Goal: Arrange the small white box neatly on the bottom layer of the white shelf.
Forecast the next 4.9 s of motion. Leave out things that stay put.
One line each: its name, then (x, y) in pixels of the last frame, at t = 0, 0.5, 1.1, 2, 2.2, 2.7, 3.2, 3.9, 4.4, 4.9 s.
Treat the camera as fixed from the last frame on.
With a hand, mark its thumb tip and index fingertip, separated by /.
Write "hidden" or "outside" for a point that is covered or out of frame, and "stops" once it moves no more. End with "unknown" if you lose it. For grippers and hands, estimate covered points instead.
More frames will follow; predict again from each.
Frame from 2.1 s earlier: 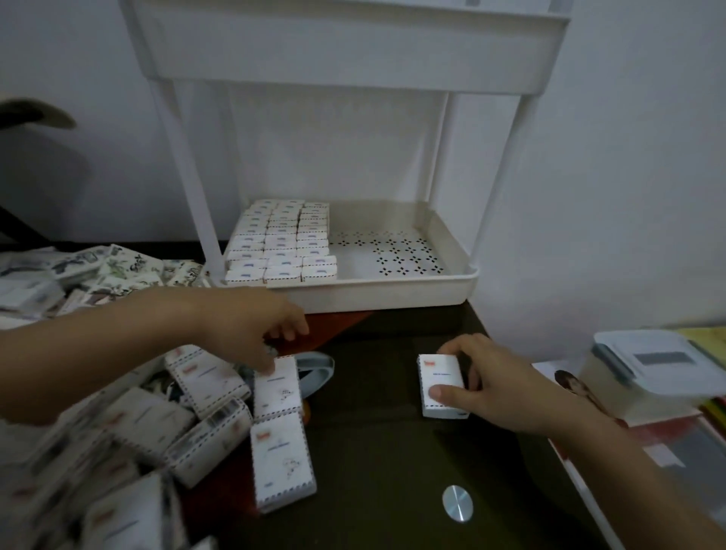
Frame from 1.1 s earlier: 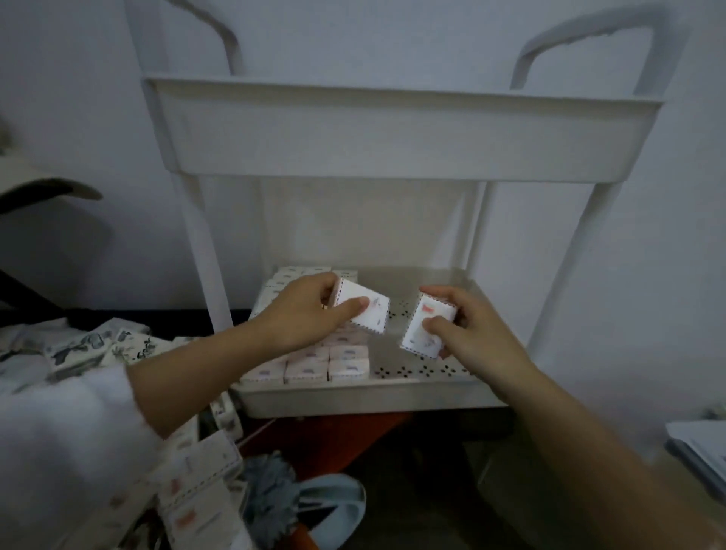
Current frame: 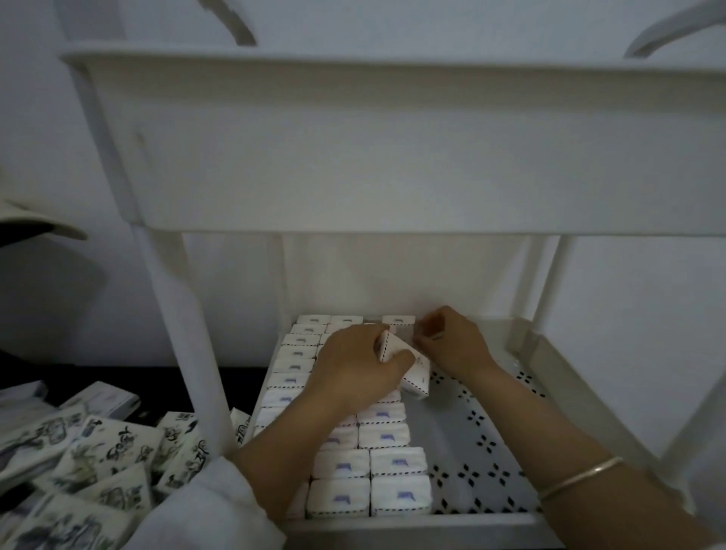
small white box: (406, 363) (380, 324) (457, 373) (460, 477) (460, 482) (462, 494) stops
small white box: outside outside outside outside outside outside outside (482, 437) (451, 457) (453, 459)
small white box: outside outside outside outside outside outside outside (406, 511) (403, 377) (459, 373)
left hand: (408, 347)/(398, 338) (375, 319)/(374, 313) (472, 377)/(446, 308) outside unknown
right hand: (412, 333)/(419, 326) (432, 346)/(401, 329) (449, 380)/(452, 314) (478, 472)/(458, 417) outside unknown

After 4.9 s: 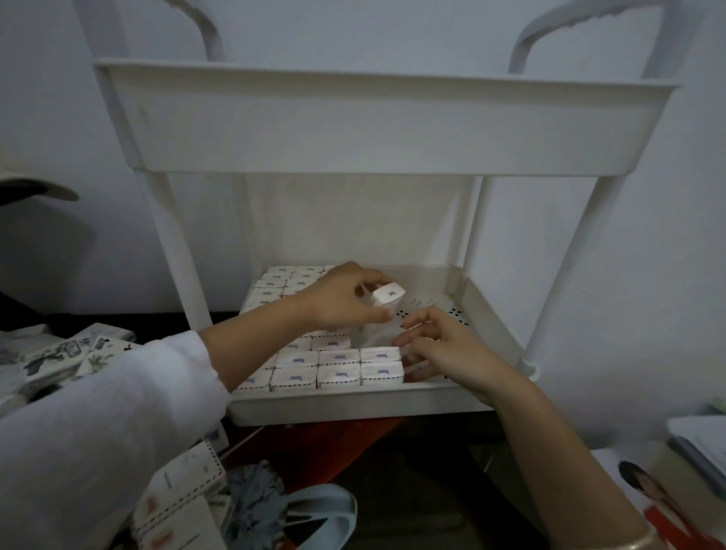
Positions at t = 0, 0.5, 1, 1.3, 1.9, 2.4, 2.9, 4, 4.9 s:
small white box: (388, 297) (374, 338) stops
small white box: (181, 527) (181, 527) (181, 527) outside (312, 470) (386, 295) (372, 320) (367, 327) (367, 327)
small white box: (179, 482) (179, 482) (179, 482) (186, 485) (232, 478) (268, 423) (325, 317) (365, 315) (365, 315)
left hand: (394, 311)/(399, 286) (362, 331)/(378, 321) (188, 462)/(211, 452) (175, 491)/(191, 456) (221, 502)/(254, 439) (256, 415)/(300, 388) (307, 312)/(321, 274) (320, 302)/(357, 298) (120, 523)/(130, 475)
right hand: (407, 342)/(398, 329) (408, 334)/(392, 313) outside/(204, 488) outside/(191, 484) (289, 487)/(324, 420) (384, 286)/(405, 270) (366, 319)/(368, 306) (386, 296)/(375, 272) outside

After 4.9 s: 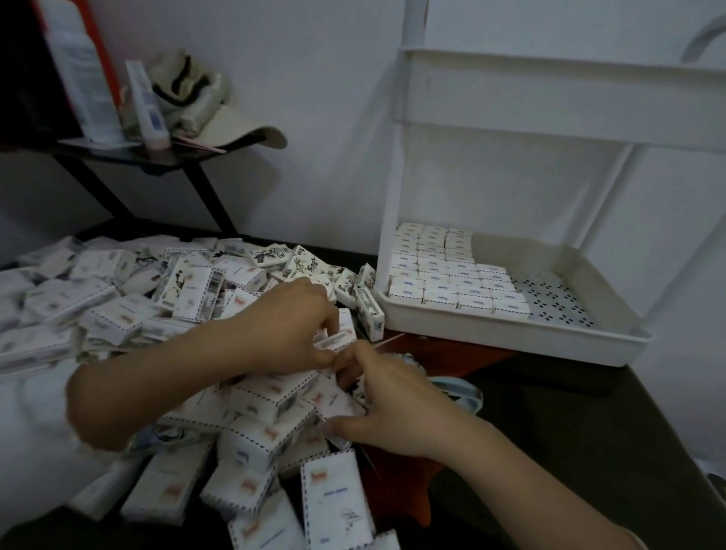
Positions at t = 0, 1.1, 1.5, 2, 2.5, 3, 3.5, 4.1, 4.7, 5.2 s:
small white box: (332, 406) (534, 256) (515, 237) (497, 255) stops
small white box: (337, 335) (456, 260) (464, 259) (496, 215) (489, 248) (486, 255) stops
small white box: (338, 328) (338, 328) (338, 328) (338, 328) (338, 328) (338, 328) (338, 328) (343, 330) (344, 323) (441, 301)
small white box: hidden hidden hidden hidden hidden hidden (305, 333) (301, 332) (309, 326) (386, 302)
left hand: (341, 352)/(339, 330) (453, 246)/(457, 245) (455, 261)/(463, 242) (496, 203)/(493, 195) (484, 247)/(493, 231) (470, 234)/(494, 234) (360, 275)/(383, 295) (303, 344)/(329, 318) (322, 335)/(301, 300) (404, 332)/(401, 277)
right hand: (317, 426)/(329, 360) (496, 274)/(518, 242) (509, 219)/(507, 226) (498, 264)/(489, 252) (508, 268)/(504, 257) (513, 251)/(505, 229) (390, 315)/(373, 295) (354, 337)/(344, 326) (336, 330)/(353, 307) (444, 293)/(440, 275)

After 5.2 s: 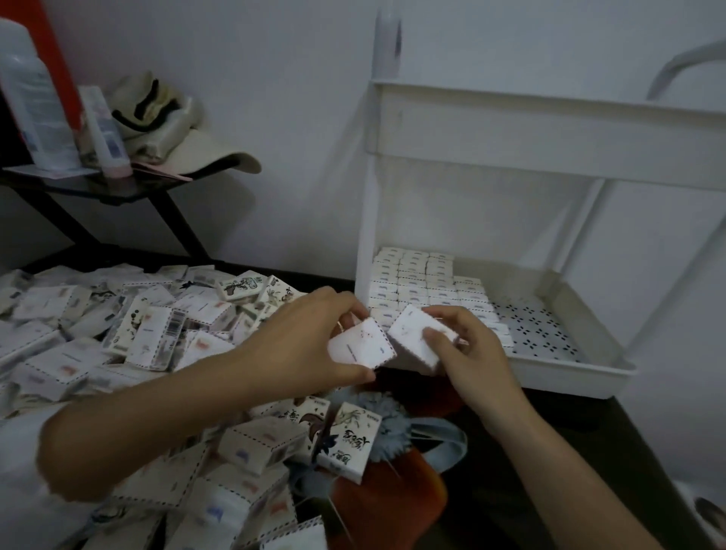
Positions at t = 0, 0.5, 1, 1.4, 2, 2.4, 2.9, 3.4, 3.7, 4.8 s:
small white box: (422, 337) (521, 299) (488, 245) (494, 251) (478, 267) (473, 272) (467, 278) hidden hidden hidden
small white box: (362, 345) (457, 317) (442, 290) (454, 268) (476, 244) (475, 259) (468, 270) hidden hidden hidden
small white box: (295, 538) (295, 538) (295, 538) (295, 538) (295, 538) (295, 538) (295, 538) (295, 538) (295, 538) (408, 448)
left hand: (382, 377)/(379, 315) (463, 338)/(481, 288) (433, 299)/(454, 267) (451, 281)/(446, 254) (463, 245)/(478, 230) (467, 248)/(481, 239) (452, 264)/(472, 258) (399, 330)/(426, 338) (268, 478)/(313, 456) (418, 492)/(466, 410)
right hand: (425, 328)/(420, 310) (525, 296)/(519, 275) (482, 265)/(490, 234) (483, 243)/(493, 251) (462, 254)/(462, 279) (455, 264)/(449, 278) (493, 267)/(486, 263) (439, 344)/(412, 327) (366, 507)/(348, 459) outside/(445, 509)

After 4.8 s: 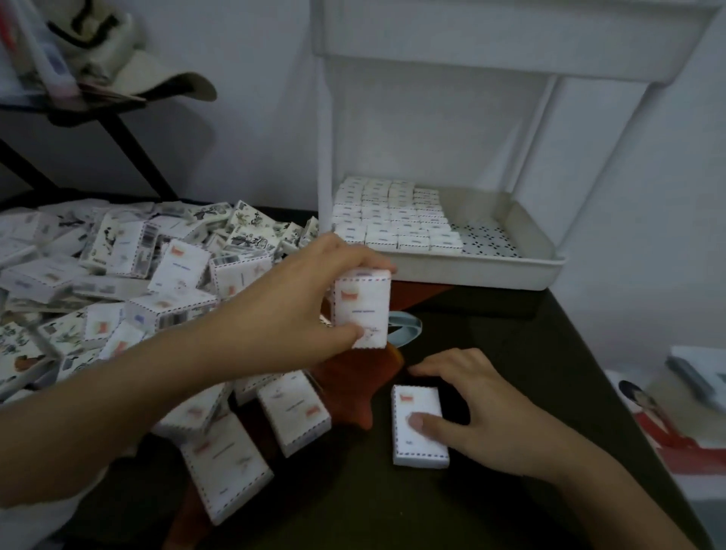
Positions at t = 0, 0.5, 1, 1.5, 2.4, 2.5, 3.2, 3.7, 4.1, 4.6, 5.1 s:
small white box: (419, 425) (438, 264) (443, 171) (424, 193) hidden hidden hidden hidden hidden hidden hidden
small white box: (362, 307) (402, 208) (410, 143) (429, 159) (429, 188) (430, 186) hidden hidden hidden hidden hidden
small white box: (294, 411) (294, 411) (294, 411) (294, 411) (294, 411) (294, 411) (294, 411) (288, 411) (334, 362) (470, 239) (497, 215)
small white box: hidden hidden hidden hidden hidden hidden (264, 335) (264, 335) (284, 325) (371, 281) (376, 256)
left hand: (367, 328)/(402, 260) (394, 200)/(430, 187) (401, 142)/(417, 118) (424, 155)/(435, 134) (415, 189)/(435, 179) (412, 193)/(433, 179) (241, 292)/(279, 283) (227, 381)/(233, 325) (247, 336)/(269, 307) (357, 280)/(355, 258) (359, 267)/(387, 233)
right hand: (406, 413)/(398, 363) (436, 262)/(446, 232) (446, 165)/(449, 152) (434, 185)/(431, 186) (437, 185)/(445, 187) (436, 189)/(438, 185) (285, 328)/(275, 318) (272, 404)/(288, 346) (331, 350)/(327, 324) (464, 263)/(472, 205) (482, 225)/(487, 217)

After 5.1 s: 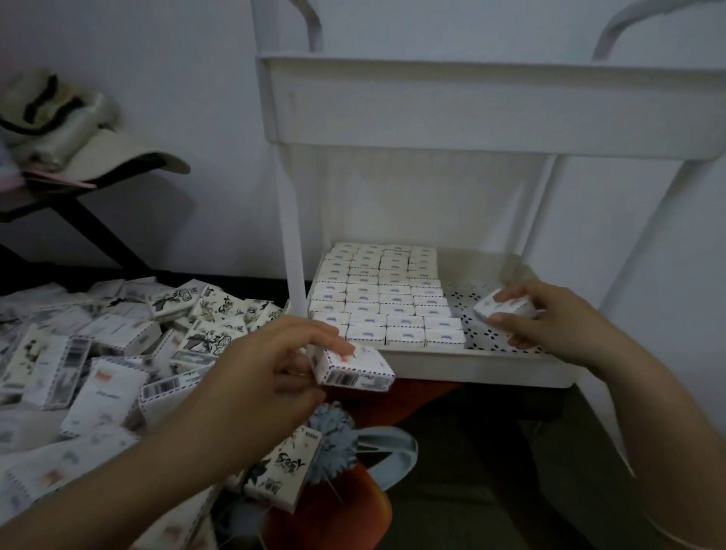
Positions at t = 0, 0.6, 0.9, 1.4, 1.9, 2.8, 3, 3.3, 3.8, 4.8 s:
white two-tier plastic shelf: (459, 238) (459, 238) (459, 238) (450, 242) (489, 284) (486, 341) (492, 345) stops
small white box: (505, 306) (483, 340) (524, 445) stops
small white box: (354, 367) (489, 287) (481, 318) (522, 424) stops
small white box: outside outside outside outside outside outside outside outside outside (590, 462)
small white box: hidden hidden hidden hidden hidden hidden hidden outside outside (358, 539)
left hand: (327, 395)/(358, 360) (496, 282)/(490, 264) (489, 319)/(491, 301) (482, 369)/(478, 327) (513, 436)/(515, 375) outside/(529, 458) outside/(502, 452) outside outside (372, 517)/(392, 450)
right hand: (487, 314)/(493, 301) (490, 310)/(503, 352) (513, 319)/(502, 329) (469, 361)/(502, 361) (492, 426)/(535, 426) outside/(577, 515) outside/(549, 470) outside outside (595, 420)/(578, 412)

